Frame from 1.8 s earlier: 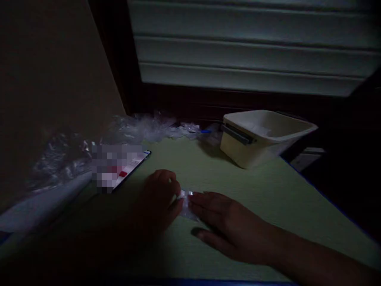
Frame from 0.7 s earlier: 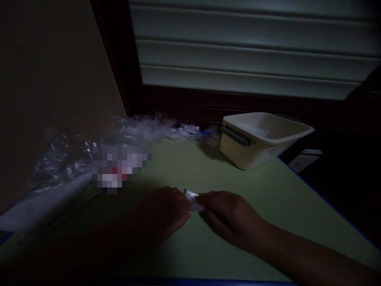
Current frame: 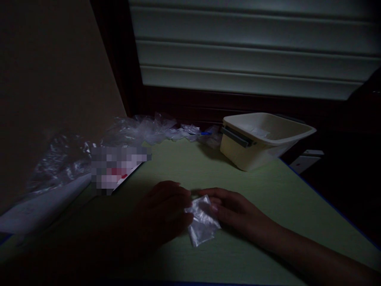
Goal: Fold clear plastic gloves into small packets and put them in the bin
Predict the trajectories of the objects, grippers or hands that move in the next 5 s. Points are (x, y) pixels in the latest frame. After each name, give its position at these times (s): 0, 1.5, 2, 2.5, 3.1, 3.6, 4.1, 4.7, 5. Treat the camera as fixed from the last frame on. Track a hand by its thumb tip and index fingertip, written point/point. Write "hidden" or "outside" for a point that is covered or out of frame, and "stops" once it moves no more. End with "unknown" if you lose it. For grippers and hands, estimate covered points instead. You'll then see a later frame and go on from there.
folded clear plastic glove packet: (202, 220) (212, 205) (288, 130) (263, 127) (253, 134) (250, 138) (250, 137) hidden hidden
cream plastic bin with gray handles: (262, 141) (262, 141) (262, 141) (258, 136) (254, 139) (254, 140) (253, 140) (257, 143) (260, 141)
left hand: (188, 214)/(193, 217) (194, 198)/(191, 207) (260, 152)/(261, 151) (260, 150)/(271, 140) (257, 152)/(268, 143) (260, 151)/(269, 143) (258, 152)/(268, 143) (241, 159)/(255, 145) (209, 173)/(218, 161)
right hand: (204, 209)/(193, 202) (215, 202)/(215, 203) (299, 126)/(289, 132) (268, 114)/(265, 114) (256, 127)/(255, 124) (250, 132)/(248, 130) (249, 125)/(247, 124) (237, 115)/(233, 116) (218, 120)/(214, 123)

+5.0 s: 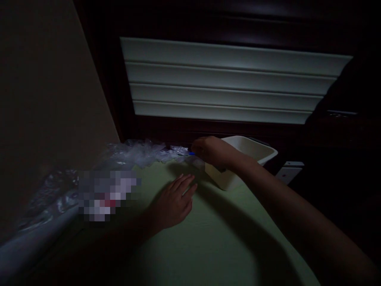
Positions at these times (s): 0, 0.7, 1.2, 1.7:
clear plastic glove: hidden (195, 162) (185, 169) (171, 202)
left hand: (190, 198)/(197, 187) (167, 213)/(168, 205) (167, 212)/(170, 200) (166, 214)/(172, 201)
right hand: (195, 152)/(193, 153) (187, 175)/(189, 168) (180, 184)/(182, 177) (174, 220)/(172, 225)

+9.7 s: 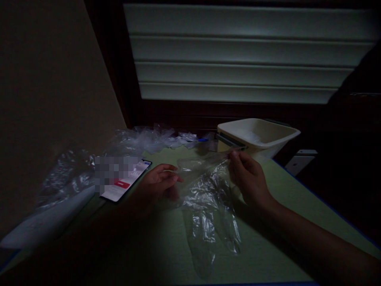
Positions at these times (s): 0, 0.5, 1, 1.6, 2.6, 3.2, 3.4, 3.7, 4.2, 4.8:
clear plastic glove: (205, 199) (204, 206) (201, 206) (203, 214) (202, 218) (203, 212) (199, 209) (200, 200) (205, 201) (202, 203)
right hand: (231, 152)/(228, 164) (219, 161)/(219, 173) (213, 162)/(215, 171) (208, 179)/(200, 173) (181, 188)/(179, 172) (197, 175)/(195, 172) (189, 205)/(195, 208) (194, 244)/(193, 237) (211, 274)/(202, 276) (200, 243)/(186, 209)

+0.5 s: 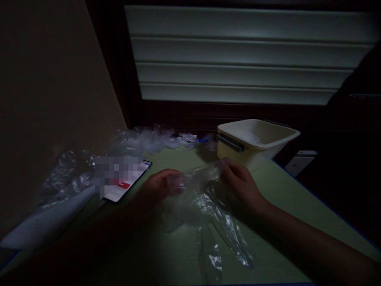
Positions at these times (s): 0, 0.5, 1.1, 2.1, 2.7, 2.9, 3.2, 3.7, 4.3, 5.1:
clear plastic glove: (204, 207) (200, 207) (202, 215) (202, 218) (202, 212) (199, 210) (200, 200) (204, 202) (201, 204) (202, 207)
right hand: (218, 162)/(218, 173) (213, 163)/(215, 172) (208, 180)/(199, 174) (181, 188)/(178, 173) (196, 176)/(195, 172) (189, 206)/(194, 209) (194, 245)/(193, 237) (210, 274)/(201, 276) (199, 244)/(186, 209) (197, 223)/(193, 190)

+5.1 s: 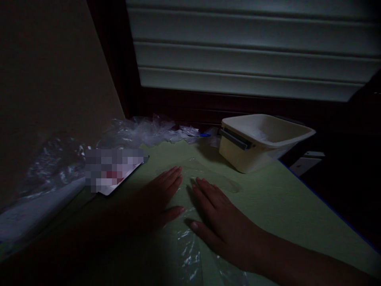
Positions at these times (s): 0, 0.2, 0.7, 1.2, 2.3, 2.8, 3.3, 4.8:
clear plastic glove: (196, 208) (196, 208) (196, 208) (196, 208) (196, 208) (196, 208) (196, 208) (204, 195)
left hand: (181, 206)/(183, 179) (180, 210)/(182, 182) (180, 210)/(182, 182) (180, 207)/(180, 181) (181, 204)/(178, 180) (181, 203)/(183, 182) (186, 223)/(182, 228) (185, 225)/(190, 223)
right hand: (191, 226)/(190, 189) (190, 229)/(190, 192) (227, 233)/(219, 195) (224, 211)/(217, 179) (212, 180)/(208, 163) (196, 277)/(182, 257) (215, 253)/(203, 246) unknown

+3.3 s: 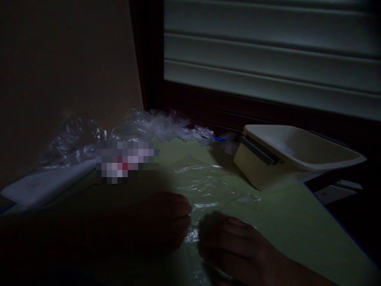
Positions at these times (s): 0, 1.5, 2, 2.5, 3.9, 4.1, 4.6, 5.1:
clear plastic glove: (208, 203) (215, 208) (214, 207) (214, 208) stops
left hand: (187, 231)/(182, 234) (186, 235)/(191, 232) (189, 241)/(194, 232) (187, 233)/(187, 237) (192, 230)/(196, 231) (193, 239)/(192, 241) (191, 235)/(193, 234) (187, 229)/(197, 221)

